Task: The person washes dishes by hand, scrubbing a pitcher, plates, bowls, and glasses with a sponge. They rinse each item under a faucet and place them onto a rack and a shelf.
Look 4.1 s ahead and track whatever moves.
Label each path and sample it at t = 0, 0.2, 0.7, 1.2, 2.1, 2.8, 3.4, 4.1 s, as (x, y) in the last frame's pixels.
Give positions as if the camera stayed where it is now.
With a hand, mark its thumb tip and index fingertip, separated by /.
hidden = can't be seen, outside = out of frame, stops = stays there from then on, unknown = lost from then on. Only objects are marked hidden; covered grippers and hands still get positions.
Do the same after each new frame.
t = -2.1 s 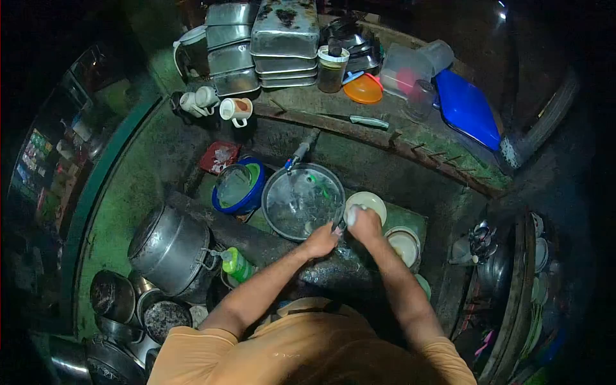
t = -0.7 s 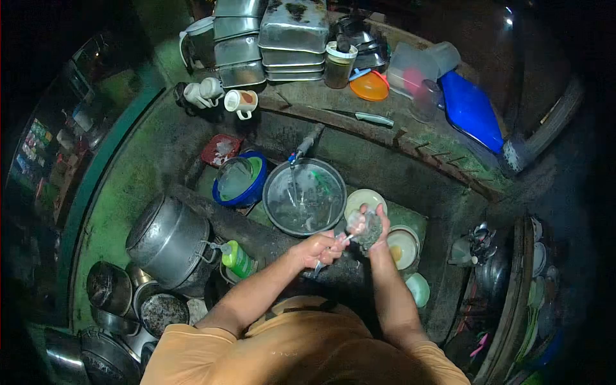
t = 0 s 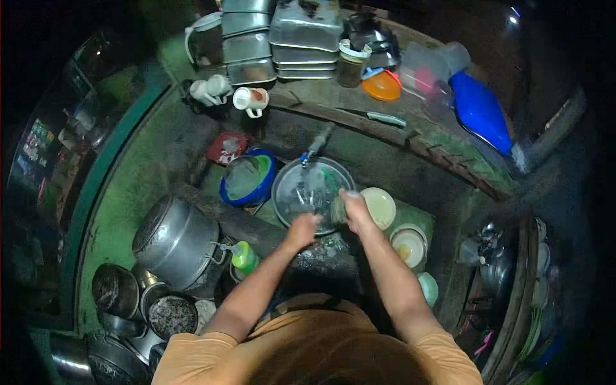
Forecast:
soapy gray-green sponge: (339, 210) (338, 218) (395, 230) (408, 247) (342, 214) (365, 249) (374, 276) (375, 274)
metal spoon: (322, 218) (338, 225) (382, 244) (366, 229) (341, 207) hidden hidden hidden
translucent plastic pitcher: (243, 176) (243, 176) (243, 176) (243, 176) (243, 176) (271, 184) (300, 192) (313, 189)
left hand: (315, 219)/(320, 221) (328, 232)/(329, 230) (378, 244)/(369, 247) (403, 252)/(406, 249) (342, 201)/(347, 207) (243, 179)/(241, 180) (287, 189)/(287, 191) (304, 201)/(309, 197)
right hand: (341, 191)/(336, 196) (340, 200)/(339, 199) (405, 214)/(401, 214) (418, 221)/(418, 222) (333, 205)/(329, 207) (356, 231)/(365, 240) (369, 261)/(379, 269) (368, 260)/(376, 266)

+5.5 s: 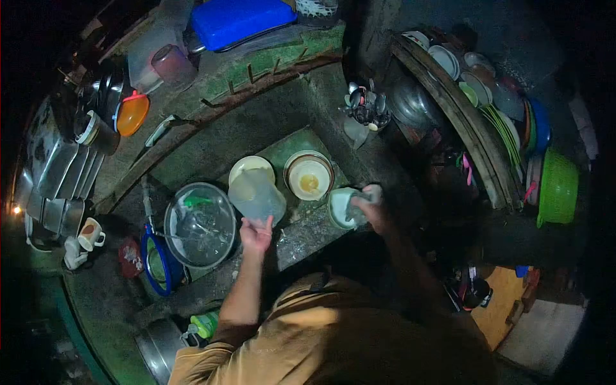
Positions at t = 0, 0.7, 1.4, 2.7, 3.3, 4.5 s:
soapy gray-green sponge: (358, 209) (319, 211) hidden (280, 263) (287, 242) (264, 271)
translucent plastic pitcher: (256, 196) (280, 250) (258, 255) (253, 256) (266, 255) (246, 277)
left hand: (243, 216)/(253, 208) (278, 273)/(277, 268) (260, 251)/(256, 239) (272, 265)/(252, 244) (276, 262)/(261, 244) (238, 268)/(228, 254)
right hand: (356, 203)/(360, 194) (316, 220)/(314, 202) (261, 263)/(261, 254) (279, 263)/(271, 252) (285, 260)/(279, 252) (274, 285)/(270, 279)

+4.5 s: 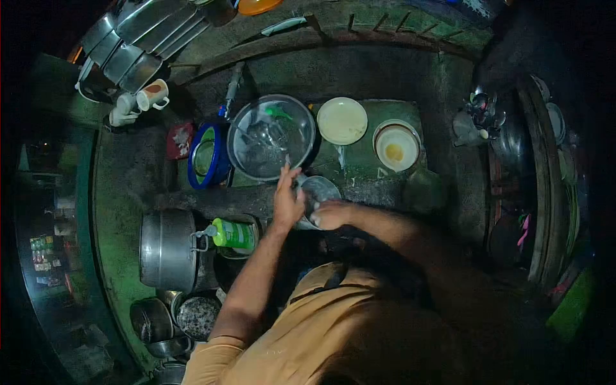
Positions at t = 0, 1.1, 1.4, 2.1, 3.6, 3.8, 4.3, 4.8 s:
soapy gray-green sponge: (317, 209) (333, 198) (338, 195) hidden (383, 170) (395, 145) (392, 138) (372, 149)
translucent plastic pitcher: (318, 199) (336, 195) (348, 202) (361, 203) (353, 157) (369, 146) (362, 144) (331, 121)
left hand: (300, 190)/(299, 171) (328, 187)/(325, 175) (327, 198)/(331, 182) (349, 206)/(354, 183) (369, 170)/(369, 169) (380, 162)/(385, 152) (356, 161)/(361, 159) (329, 139)/(335, 134)
right hand: (320, 227)/(318, 220) (310, 190)/(304, 187) (334, 211)/(332, 203) (345, 185)/(342, 185) (379, 167)/(382, 155) (390, 139)/(391, 130) (389, 120)/(384, 119) (372, 147)/(379, 137)

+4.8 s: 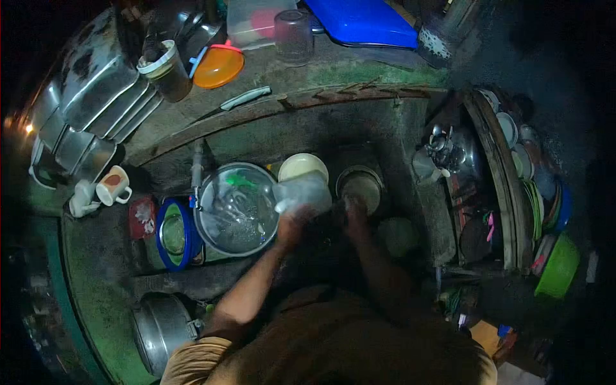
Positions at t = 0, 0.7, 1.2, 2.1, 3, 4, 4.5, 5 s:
soapy gray-green sponge: (343, 209) (342, 182) (332, 163) (307, 155) (294, 159) (290, 216) (370, 252) (382, 268)
translucent plastic pitcher: (303, 195) (319, 217) (322, 223) stops
cream plate: (302, 170) (302, 170) (302, 170) (301, 186) (299, 188) (237, 209) (221, 205) (236, 201)
left hand: (305, 213)/(309, 207) (329, 225)/(328, 221) (295, 266)/(292, 266) (290, 292)/(288, 292) (285, 286)/(282, 284) (223, 226)/(222, 221) (195, 216)/(202, 208) (202, 209)/(207, 206)
right hand: (343, 208)/(347, 196) (334, 186)/(339, 185) (326, 170)/(327, 170) (303, 158)/(303, 157) (291, 164)/(291, 162) (277, 213)/(280, 205) (360, 230)/(360, 232) (385, 245)/(377, 247)

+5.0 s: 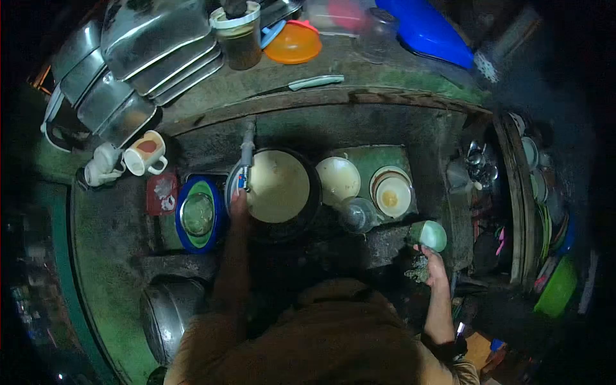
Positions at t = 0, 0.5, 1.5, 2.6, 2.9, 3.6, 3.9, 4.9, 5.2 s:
soapy gray-green sponge: (419, 267) (454, 259) (393, 203) (388, 196) (394, 175) (411, 201) (415, 209) (417, 176) (404, 204)
cream plate: (275, 186) (320, 161) (420, 214) (370, 191) (405, 202) (409, 199) (393, 202) (423, 229) (422, 197)
left hand: (239, 190)/(242, 187) (313, 181)/(308, 157) (382, 210)/(387, 203) (328, 192)/(338, 184) (363, 203)/(367, 200) (372, 187)/(360, 177) (364, 186)/(369, 176) (397, 225)/(389, 214) (380, 200)/(382, 192)
right hand: (424, 245)/(415, 246) (459, 247)/(450, 243) (388, 205)/(394, 177) (383, 198)/(392, 170) (391, 175)/(402, 148) (438, 184)/(417, 178) (420, 194)/(422, 183) (417, 165)/(413, 161) (398, 207)/(402, 197)

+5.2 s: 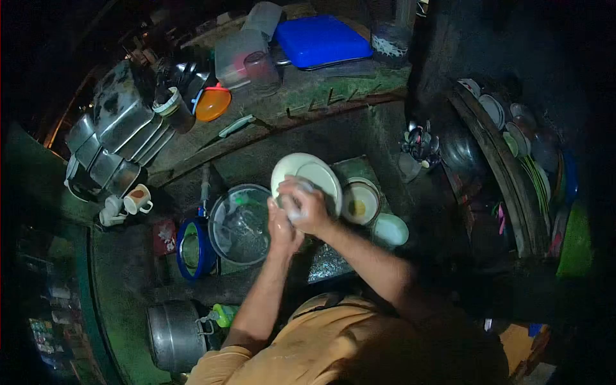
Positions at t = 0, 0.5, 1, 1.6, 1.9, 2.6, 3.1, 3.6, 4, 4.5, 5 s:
soapy gray-green sponge: (294, 197) (409, 230) (462, 245) (466, 241) (450, 225) (449, 244) (446, 258) (364, 259) (281, 253) (186, 272) (380, 276)
cream plate: (307, 187) (343, 210) (434, 224) (446, 205) (450, 195) (435, 223) stops
cream plate: (300, 203) (300, 203) (300, 203) (300, 203) (300, 203) (312, 197) (307, 205) (302, 182) (272, 232) (250, 253) (226, 231)
small white scrap: hidden hidden hidden hidden hidden hidden hidden (290, 195) (213, 224) (136, 255) hidden
left hand: (279, 200)/(285, 194) (336, 244)/(334, 236) (346, 221)/(344, 214) (295, 226)/(293, 228) (287, 209)/(288, 205) (316, 182)/(317, 172) (307, 186)/(307, 179) (290, 191)/(290, 189) (256, 245)/(269, 237) (234, 267)/(242, 265) (216, 248)/(216, 245)
right hand: (289, 201)/(289, 192) (375, 176)/(359, 180) (450, 243)/(454, 235) (461, 231)/(464, 236) (446, 216)/(452, 212) (444, 243)/(454, 230) (443, 258)/(453, 246) (383, 229)/(384, 218) (288, 255)/(280, 251) (185, 274)/(181, 258) (365, 266)/(373, 259)

